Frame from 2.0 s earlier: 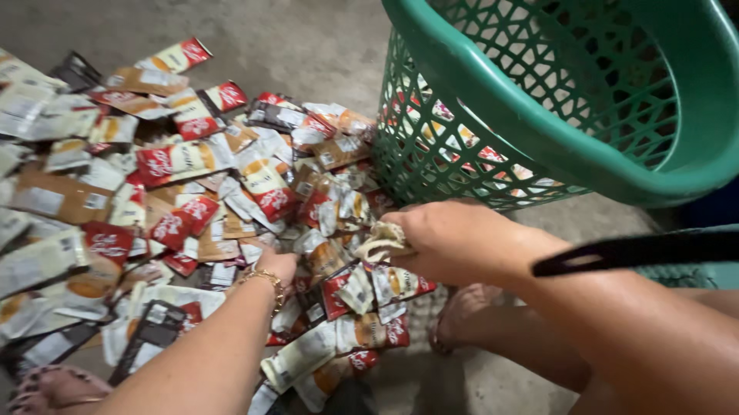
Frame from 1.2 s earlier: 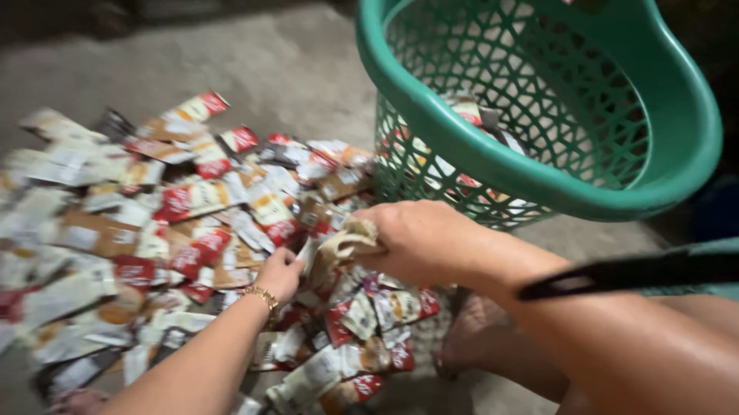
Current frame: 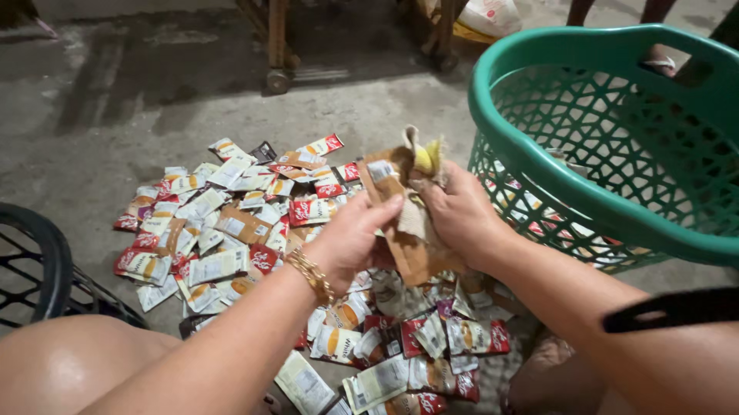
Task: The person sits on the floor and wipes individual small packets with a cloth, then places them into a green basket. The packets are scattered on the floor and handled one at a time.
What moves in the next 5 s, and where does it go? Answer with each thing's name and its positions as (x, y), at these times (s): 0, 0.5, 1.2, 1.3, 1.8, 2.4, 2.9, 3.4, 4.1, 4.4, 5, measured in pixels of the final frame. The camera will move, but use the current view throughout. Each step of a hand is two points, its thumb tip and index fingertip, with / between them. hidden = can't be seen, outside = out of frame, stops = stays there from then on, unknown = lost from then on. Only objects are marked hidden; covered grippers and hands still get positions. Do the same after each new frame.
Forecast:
yellowish wiping cloth: (423, 175) (404, 201) (443, 166) (440, 161) (361, 269) (393, 214) (471, 191) (479, 142) (384, 250) (411, 193) (381, 244)
brown coffee sachet: (398, 219) (393, 229) (406, 242) (404, 241) (378, 189) (399, 182) (414, 176) (399, 187) (390, 184) (377, 203) (406, 177)
left hand: (402, 196)/(411, 203) (382, 188)/(401, 182) (413, 220)/(417, 227) (410, 219)/(414, 226) (371, 187)/(397, 196) (370, 188)/(388, 195) (355, 170)/(388, 188) (365, 169)/(395, 170) (376, 171)/(414, 179) (367, 175)/(401, 165) (365, 173)/(398, 164)
right hand: (415, 180)/(405, 177) (410, 188)/(391, 202) (421, 170)/(413, 166) (418, 170)/(415, 175) (385, 279)/(361, 256) (391, 231)/(380, 195) (455, 148)/(445, 166) (448, 163)/(445, 158) (410, 255)/(383, 231) (427, 203)/(409, 178) (401, 249)/(383, 218)

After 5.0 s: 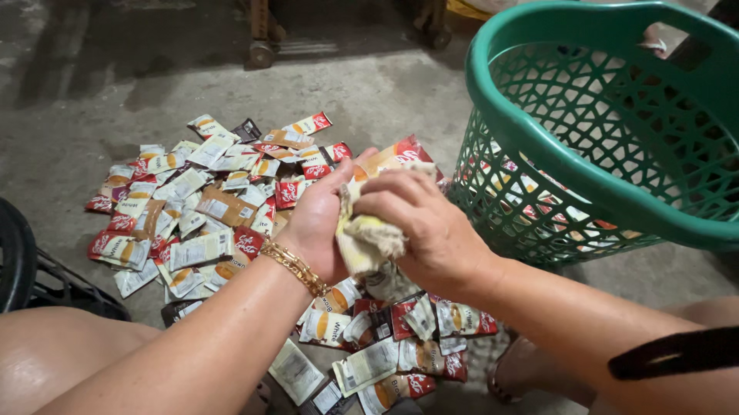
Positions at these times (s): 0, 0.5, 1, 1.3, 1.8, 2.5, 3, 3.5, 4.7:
yellowish wiping cloth: (367, 236) (368, 234) (369, 238) (388, 194) (377, 206) (386, 191) (398, 172) (436, 148) (445, 136)
brown coffee sachet: (390, 167) (388, 167) (383, 172) (369, 186) (380, 169) (365, 192) (367, 196) (403, 213) (415, 226)
left hand: (348, 157)/(384, 147) (349, 160)/(384, 150) (348, 168)/(388, 160) (350, 162)/(389, 154) (346, 160)/(386, 155) (345, 155)/(384, 147) (348, 162)/(385, 158) (383, 177)/(416, 175) (412, 191)/(437, 207)
right hand: (389, 241)/(368, 208) (387, 242)/(366, 209) (390, 242)/(366, 216) (410, 210)/(392, 171) (399, 215)/(381, 181) (398, 203)/(381, 170) (408, 189)/(391, 158) (421, 154)/(413, 166) (448, 126)/(429, 141)

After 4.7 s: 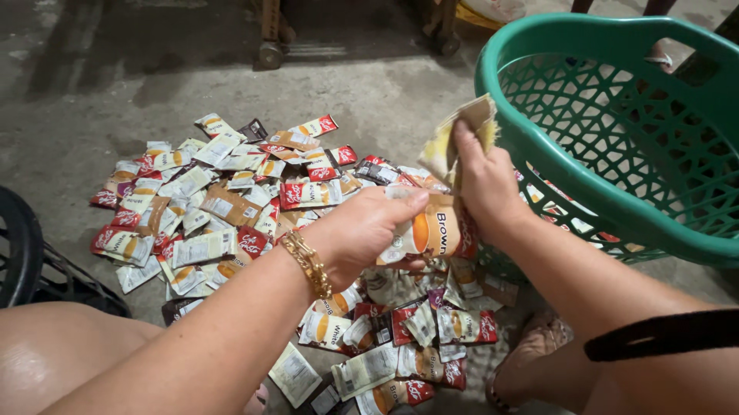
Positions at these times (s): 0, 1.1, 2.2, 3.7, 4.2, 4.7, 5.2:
yellowish wiping cloth: (460, 138) (467, 136) (415, 172) (409, 169) (428, 152) (469, 149) (485, 174)
brown coffee sachet: (427, 227) (419, 218) (362, 168) (394, 204) (413, 231) (423, 242) (391, 209)
left hand: (426, 191)/(450, 209) (399, 184)/(415, 194) (335, 135)/(374, 162) (382, 175)/(404, 180) (408, 195)/(419, 202) (420, 206)/(432, 214) (385, 182)/(404, 188)
right hand: (463, 129)/(443, 143) (474, 122)/(456, 131) (422, 199)/(415, 163) (410, 188)/(401, 154) (432, 169)/(419, 173) (454, 158)/(451, 192) (469, 176)/(465, 191)

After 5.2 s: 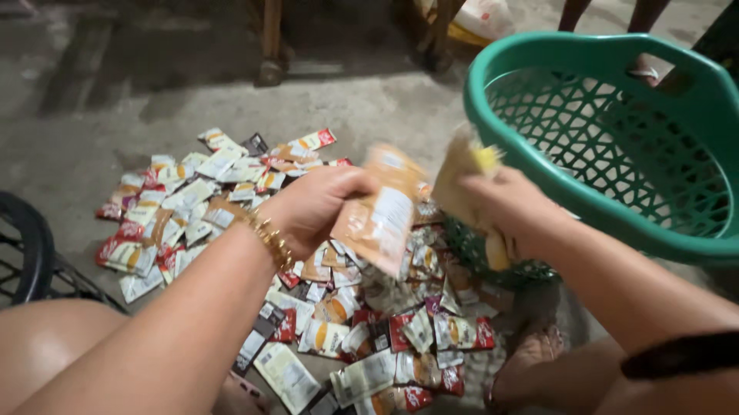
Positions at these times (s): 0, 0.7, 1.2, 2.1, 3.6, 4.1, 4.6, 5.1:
yellowish wiping cloth: (469, 179) (436, 234) (429, 237) (399, 258) (401, 179) (403, 173) (421, 169) (370, 190)
brown coffee sachet: (382, 210) (541, 136) hidden hidden hidden hidden hidden hidden
brown coffee sachet: (336, 307) (336, 307) (336, 307) (336, 307) (402, 256) (391, 250) (397, 243) (356, 214)
left hand: (376, 185)/(394, 191) (510, 107)/(515, 121) (459, 156)/(465, 165) (328, 274)/(329, 280) (401, 213)/(413, 206) (397, 217)/(404, 209) (412, 198)/(416, 199) (364, 163)/(377, 166)
right hand: (454, 181)/(451, 195) (444, 262)/(447, 253) (434, 259)/(444, 247) (408, 272)/(426, 261) (409, 191)/(401, 166) (429, 140)/(401, 169) (425, 144)/(413, 167) (379, 226)/(377, 174)

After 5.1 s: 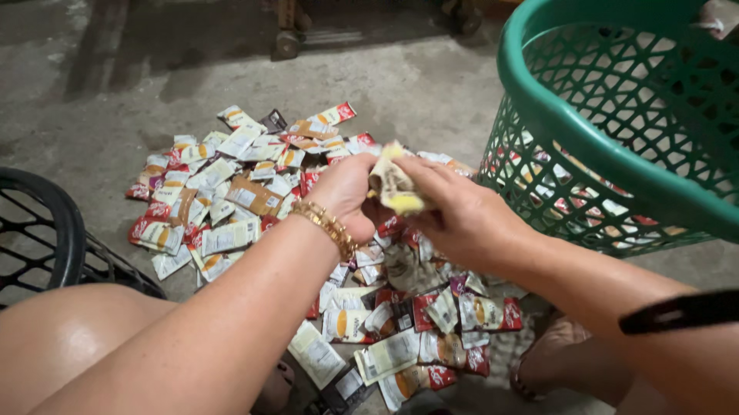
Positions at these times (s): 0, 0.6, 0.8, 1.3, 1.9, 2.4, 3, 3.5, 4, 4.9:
yellowish wiping cloth: (396, 182) (485, 135) (505, 141) (433, 164) (404, 165) (475, 152) (498, 147) (411, 228) (408, 220) (410, 232)
brown coffee sachet: (381, 210) (437, 170) (416, 158) (395, 167) (374, 148) (456, 198) (441, 167) (423, 167) (425, 156) (431, 160)
left hand: (389, 150)/(403, 153) (399, 138)/(429, 149) (377, 136)/(407, 147) (387, 142)/(418, 142) (383, 137)/(417, 138) (418, 245)/(477, 228) (409, 138)/(447, 145) (392, 156)/(436, 159) (391, 156)/(433, 162) (402, 157)/(436, 161)
right hand: (406, 222)/(404, 164) (470, 148)/(465, 164) (503, 126)/(494, 133) (438, 159)/(423, 147) (427, 195)/(409, 164) (454, 167)/(447, 173) (471, 130)/(459, 135) (434, 220)/(419, 201) (440, 213)/(423, 194) (437, 216)/(422, 195)

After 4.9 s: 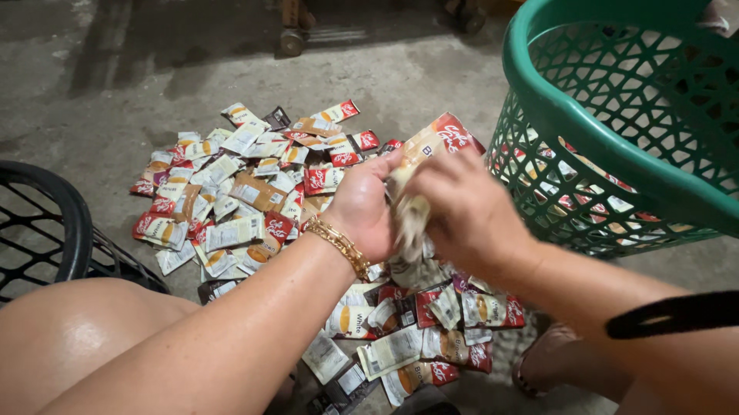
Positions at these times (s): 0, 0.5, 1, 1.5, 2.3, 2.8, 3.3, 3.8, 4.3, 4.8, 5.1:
yellowish wiping cloth: (410, 225) (405, 225) (408, 223) (406, 219) (437, 171) (428, 175) (481, 145) (496, 187) (516, 228) (470, 199) (448, 214)
brown coffee sachet: (430, 152) (429, 151) (432, 155) (426, 157) (416, 188) (409, 192) (410, 171) (435, 184) (567, 104) hidden hidden
left hand: (400, 150)/(435, 154) (399, 151)/(432, 156) (401, 157)/(432, 157) (398, 159)/(429, 157) (401, 169)/(433, 155) (400, 164)/(429, 153) (380, 154)/(413, 153) (414, 162)/(441, 162) (543, 57)/(551, 81) (418, 162)/(422, 168) (368, 214)/(371, 220)
right hand: (436, 209)/(421, 188) (432, 213)/(407, 183) (434, 215)/(414, 191) (430, 212)/(412, 191) (452, 176)/(440, 151) (439, 185)/(433, 157) (488, 115)/(473, 117) (486, 129)/(471, 147) (474, 191)/(465, 177) (479, 218)/(473, 158) (462, 228)/(453, 202)

